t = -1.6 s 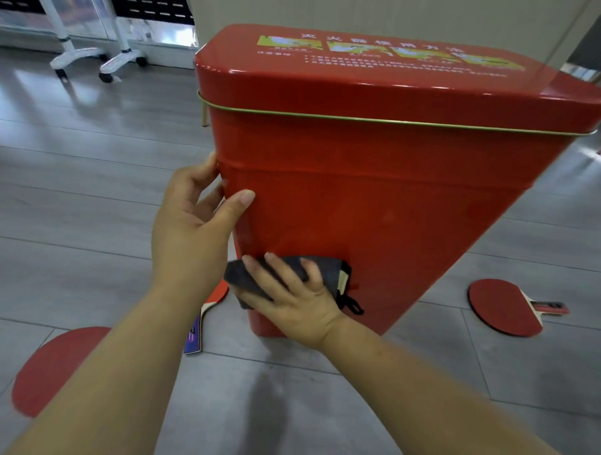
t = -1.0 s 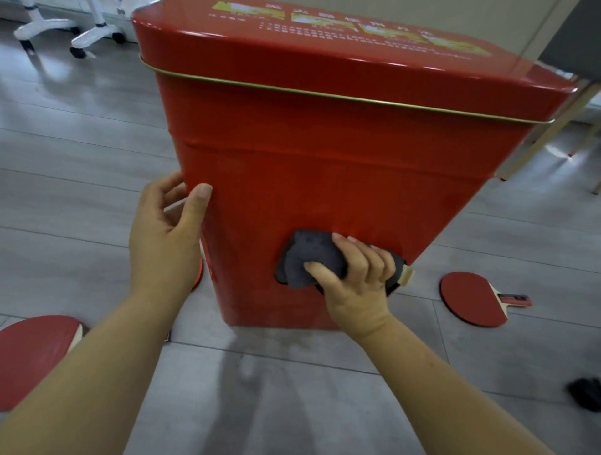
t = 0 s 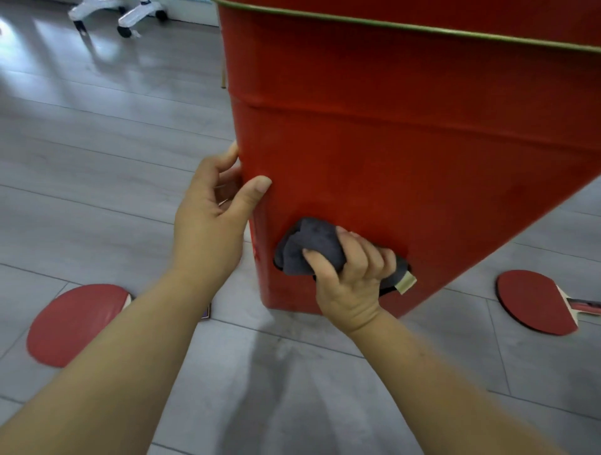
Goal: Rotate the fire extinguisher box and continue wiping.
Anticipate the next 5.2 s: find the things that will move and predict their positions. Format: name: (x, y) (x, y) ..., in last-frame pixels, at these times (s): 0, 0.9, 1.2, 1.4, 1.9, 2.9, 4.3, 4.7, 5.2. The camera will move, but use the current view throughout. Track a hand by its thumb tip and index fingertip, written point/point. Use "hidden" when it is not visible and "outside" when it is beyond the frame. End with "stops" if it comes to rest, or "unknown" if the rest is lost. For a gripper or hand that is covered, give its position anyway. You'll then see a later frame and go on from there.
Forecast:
dark grey cloth: (329, 253) (411, 289) (470, 289) (426, 284) (307, 278) (428, 303) (413, 312) (459, 350) outside
left hand: (261, 174)/(245, 147) (275, 226)/(255, 209) (275, 225)/(258, 215) (276, 226)/(259, 219) (276, 228)/(254, 218) (273, 227)/(249, 208) (283, 241)/(255, 221) (309, 280)/(267, 249) (387, 359)/(364, 325)
right hand: (321, 248)/(307, 242) (382, 298)/(376, 295) (430, 298)/(424, 297) (385, 294)/(382, 296) (269, 293)/(273, 295) (403, 321)/(403, 320) (402, 339)/(391, 326) (447, 368)/(421, 340) outside/(478, 445)

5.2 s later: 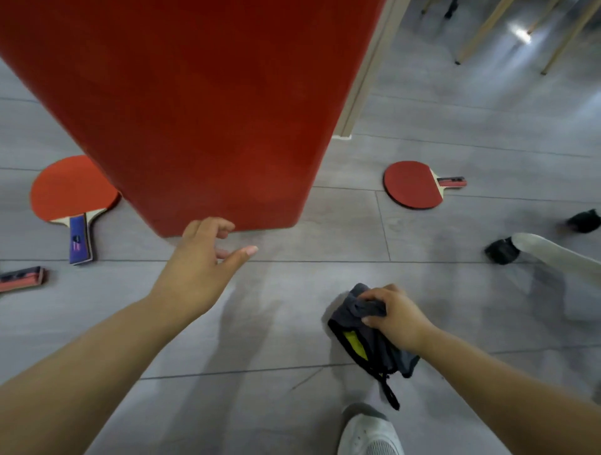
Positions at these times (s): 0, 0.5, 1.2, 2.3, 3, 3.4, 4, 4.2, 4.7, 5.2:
red fire extinguisher box: (211, 103) (211, 103) (211, 103) (179, 44) (147, 16) (162, 21) (209, 4) (210, 1) outside outside
dark grey cloth: (371, 336) (367, 294) stops
left hand: (254, 244)/(235, 221) (270, 254)/(258, 246) outside outside outside outside unknown
right hand: (365, 318)/(357, 300) (353, 266)/(344, 253) outside outside outside outside unknown

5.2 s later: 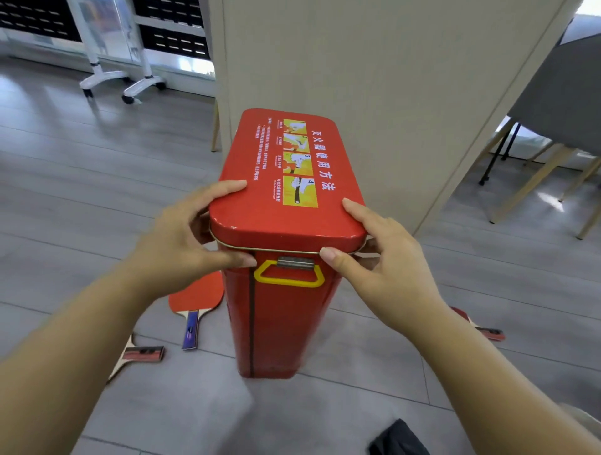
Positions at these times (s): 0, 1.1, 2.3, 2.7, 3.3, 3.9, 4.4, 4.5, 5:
dark grey cloth: (398, 441) (398, 441) (353, 400) (324, 330) (263, 258) (280, 271) (279, 307) (266, 296) (282, 333)
left hand: (253, 268)/(251, 181) (317, 428)/(320, 408) (292, 422)/(296, 402) (247, 318)/(250, 302) (182, 224)/(236, 198) (212, 223)/(238, 201) (217, 229)/(237, 202) (218, 229)/(236, 202) (234, 254)/(213, 198)
right hand: (330, 253)/(347, 193) (396, 420)/(398, 399) (362, 418)/(339, 380) (339, 336)/(316, 307) (260, 266)/(231, 249) (279, 275)/(251, 263) (279, 314)/(255, 300) (264, 302)/(241, 286) (269, 344)/(250, 332)

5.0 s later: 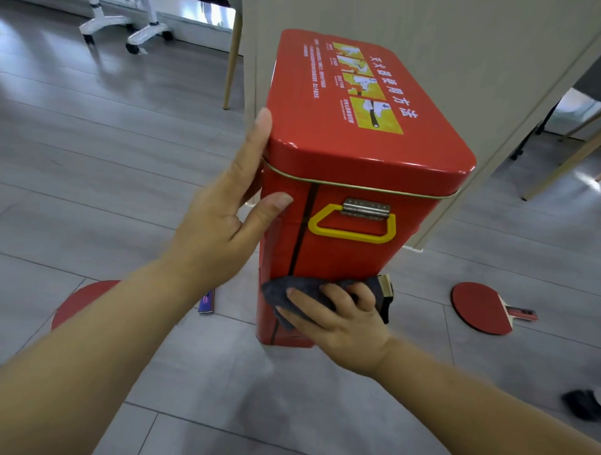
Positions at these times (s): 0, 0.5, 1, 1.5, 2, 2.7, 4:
dark grey cloth: (324, 298) (308, 297) (309, 309) (303, 330) (296, 328) (318, 339) (324, 344)
left hand: (289, 190)/(265, 109) (286, 220)/(266, 154) (285, 220)/(264, 172) (279, 221)/(260, 180) (282, 231)/(256, 190) (284, 271)/(264, 232) (283, 271)/(263, 233)
right hand: (306, 309)/(286, 295) (292, 304)/(273, 287) (303, 312)/(281, 296) (294, 350)/(282, 338) (276, 343)/(264, 329) (304, 345)/(293, 338) (318, 366)/(305, 354)

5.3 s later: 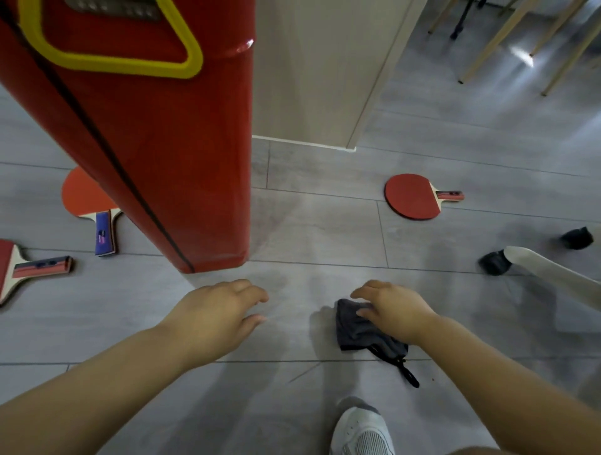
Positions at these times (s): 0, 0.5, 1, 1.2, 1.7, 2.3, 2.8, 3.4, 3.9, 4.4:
red fire extinguisher box: (155, 117) (155, 117) (155, 117) outside (221, 4) (284, 34) (282, 7) (278, 22) (253, 16) (251, 18)
right hand: (355, 303)/(345, 287) (311, 134)/(304, 132) outside outside outside outside outside outside outside outside

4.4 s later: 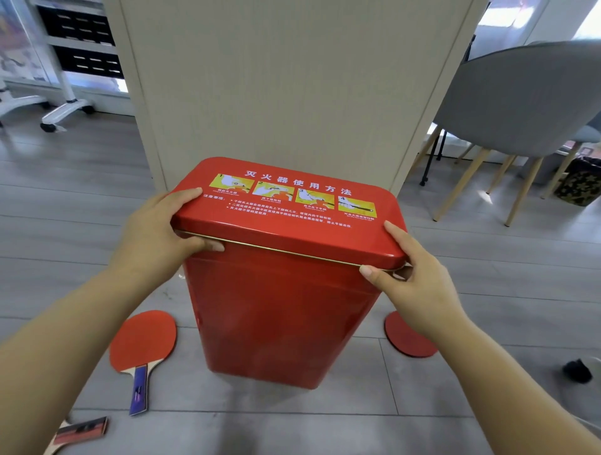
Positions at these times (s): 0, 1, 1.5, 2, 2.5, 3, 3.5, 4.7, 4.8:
red fire extinguisher box: (282, 267) (269, 277) (329, 304) (320, 307) (217, 312) (197, 310) (214, 297) (273, 281) (277, 277)
left hand: (223, 246)/(201, 185) (382, 327)/(287, 226) (317, 371)/(281, 227) (322, 376)/(275, 251) (138, 347)/(139, 253) (92, 325)/(78, 260) (201, 384)/(130, 293) (180, 279)/(163, 210) (186, 267)/(169, 204)
right hand: (363, 265)/(388, 215) (355, 218)/(359, 198) (411, 290)/(404, 261) (405, 272)/(389, 262) (243, 315)/(269, 311) (231, 278)/(253, 300) (297, 197)/(301, 185) (353, 262)/(385, 222) (349, 276)/(387, 223)

